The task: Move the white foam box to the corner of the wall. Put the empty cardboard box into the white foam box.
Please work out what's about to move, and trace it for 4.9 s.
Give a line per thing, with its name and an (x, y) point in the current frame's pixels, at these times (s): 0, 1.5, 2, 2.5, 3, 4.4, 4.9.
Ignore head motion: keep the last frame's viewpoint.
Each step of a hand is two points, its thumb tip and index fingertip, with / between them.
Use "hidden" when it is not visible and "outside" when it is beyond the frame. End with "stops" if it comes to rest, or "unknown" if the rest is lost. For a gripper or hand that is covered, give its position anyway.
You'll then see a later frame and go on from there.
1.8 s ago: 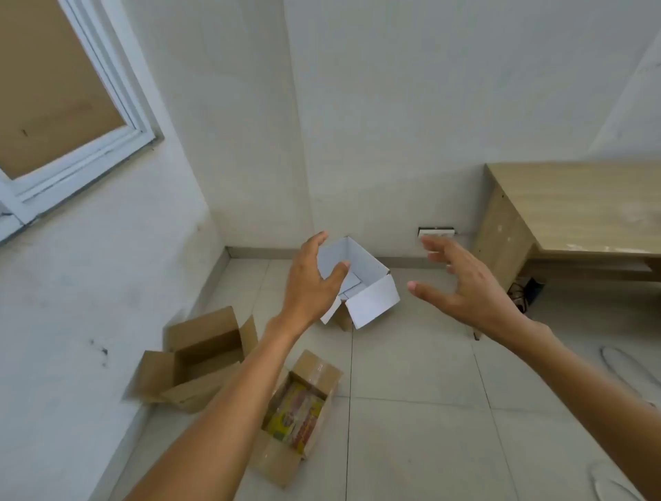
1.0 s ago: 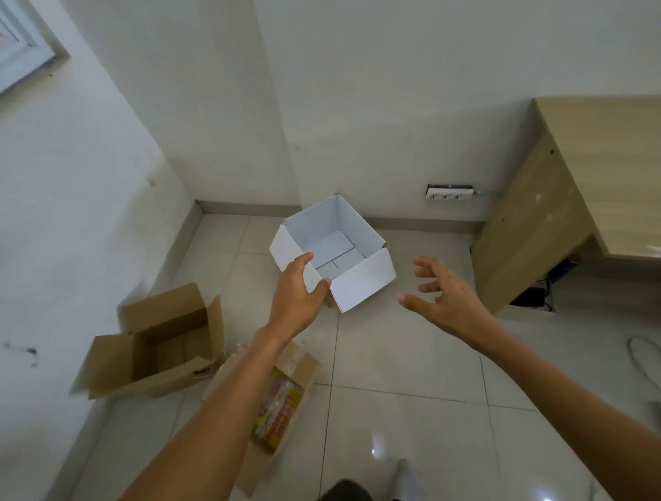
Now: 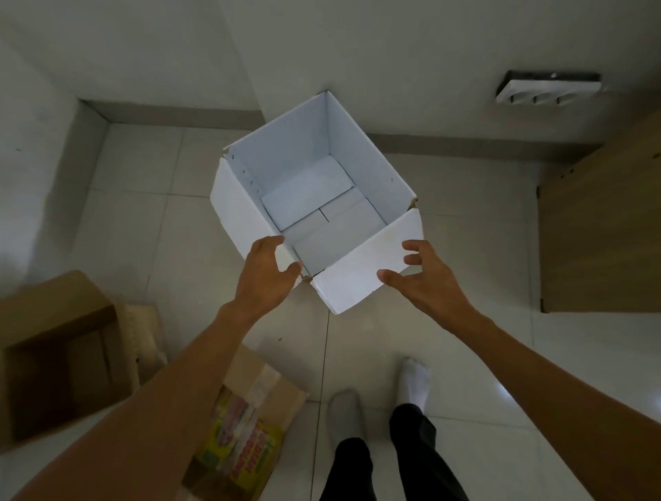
white open box: (318, 198) (337, 190) (341, 189) (347, 177) (348, 180) (369, 163) (369, 163)
left hand: (299, 260)/(281, 234) (269, 209)/(239, 183) (268, 211)/(246, 194) (284, 213)/(260, 200) (293, 201)/(256, 193) (130, 467)/(124, 452) outside
right hand: (378, 269)/(401, 242) (404, 218)/(415, 204) (412, 211)/(425, 191) (425, 183)/(432, 165) (418, 178)/(435, 157) (207, 423)/(225, 388) (93, 480)/(124, 444)

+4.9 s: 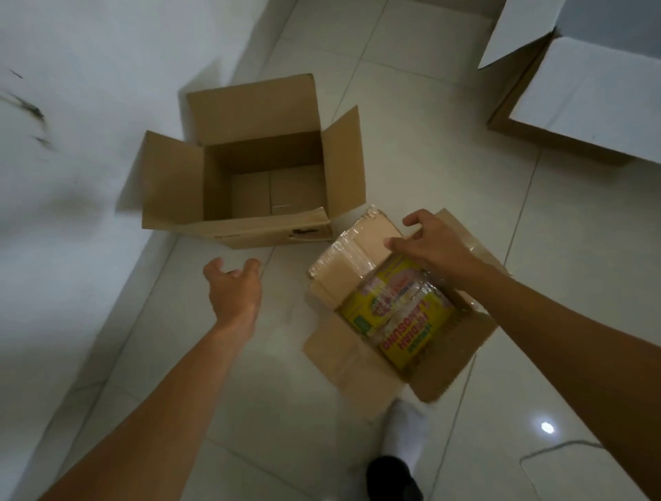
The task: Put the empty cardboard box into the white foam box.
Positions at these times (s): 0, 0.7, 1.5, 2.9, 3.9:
empty brown cardboard box: (263, 174) (263, 174) (286, 182) (275, 179) (275, 179)
taped cardboard box with yellow print inside: (401, 312) (401, 312) (401, 312) (401, 312) (410, 322)
left hand: (254, 258)/(222, 256) (177, 204)/(176, 235) (194, 207)/(194, 197) (306, 325)/(283, 339) (351, 326)/(352, 314)
right hand: (384, 238)/(401, 222) (339, 178)/(362, 168) (334, 228)/(340, 226) (437, 264)/(450, 244) (527, 356)/(524, 354)

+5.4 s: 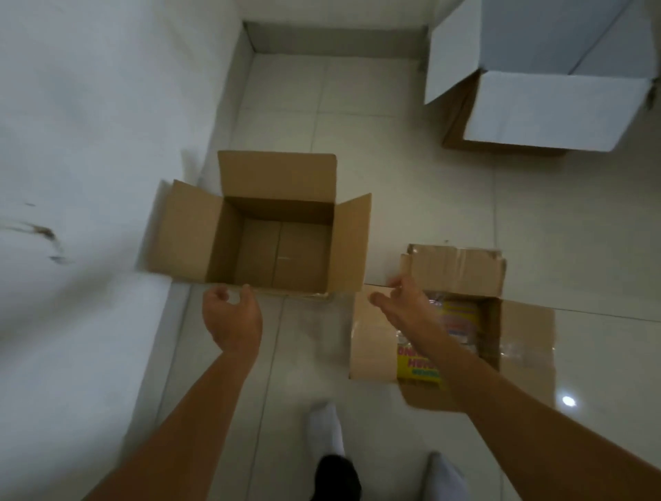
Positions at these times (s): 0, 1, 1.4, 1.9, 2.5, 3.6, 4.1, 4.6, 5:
empty brown cardboard box: (274, 236) (274, 240) (285, 223) (405, 162) (652, 72) outside outside (572, 31) (570, 30)
left hand: (244, 287)/(226, 288) (182, 243)/(176, 254) (189, 220)/(190, 236) (257, 160)/(253, 194) (527, 56)/(529, 94) outside outside (532, 40)/(511, 37) (528, 69)/(492, 68)
right hand: (369, 292)/(385, 284) (335, 242)/(337, 246) (362, 214)/(360, 227) (587, 161)/(581, 181) outside outside outside (650, 43)/(654, 10) (634, 80)/(632, 62)

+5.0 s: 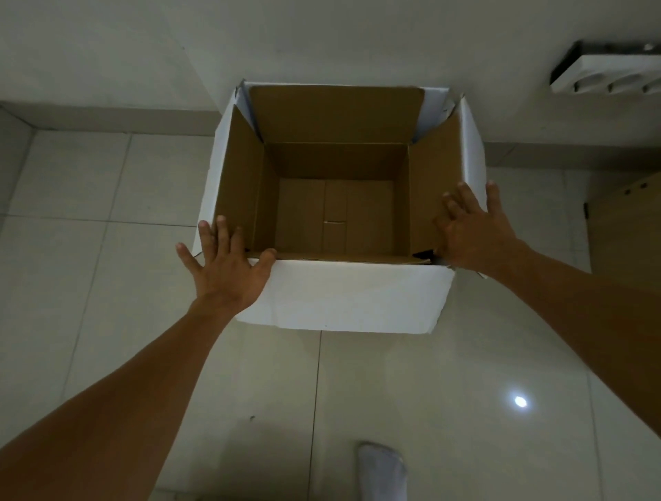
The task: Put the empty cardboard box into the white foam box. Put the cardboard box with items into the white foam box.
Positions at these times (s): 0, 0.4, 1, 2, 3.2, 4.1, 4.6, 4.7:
taped cardboard box with yellow print inside: outside outside outside outside outside (303, 176) (322, 148) (323, 162)
left hand: (270, 248)/(237, 231) (246, 313)/(221, 282) outside outside outside outside (190, 114)/(173, 150) (201, 128)/(191, 159)
right hand: (429, 253)/(437, 215) (434, 267)/(429, 229) outside outside outside (620, 114)/(577, 116) (465, 112)/(453, 129) (452, 133)/(443, 148)

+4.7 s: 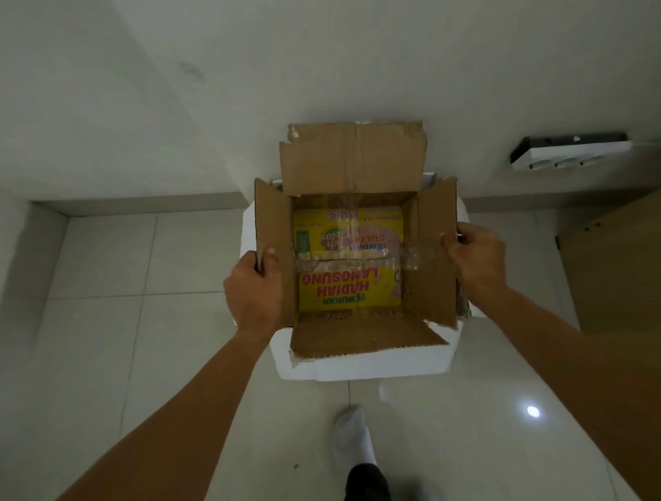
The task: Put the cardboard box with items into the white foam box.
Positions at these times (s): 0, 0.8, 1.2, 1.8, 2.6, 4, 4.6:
white open box: (362, 364) (362, 364) (362, 364) (362, 364) (362, 364) (584, 407) (638, 412)
empty brown cardboard box: (349, 194) (349, 194) (349, 194) (349, 194) (349, 194) (460, 221) (504, 216)
taped cardboard box with yellow print inside: (351, 253) (352, 261) (350, 260) (347, 263) (351, 263) (520, 323) (560, 319)
left hand: (267, 248)/(267, 276) (325, 277)/(311, 263) (342, 305)/(293, 283) (368, 312)/(334, 309) (304, 283)/(273, 249) (446, 353)/(447, 355) (487, 340)/(482, 339)
right hand: (448, 232)/(442, 239) (407, 260)/(402, 241) (399, 279)/(403, 274) (336, 233)/(343, 206) (425, 270)/(428, 240) (634, 345)/(630, 340) outside

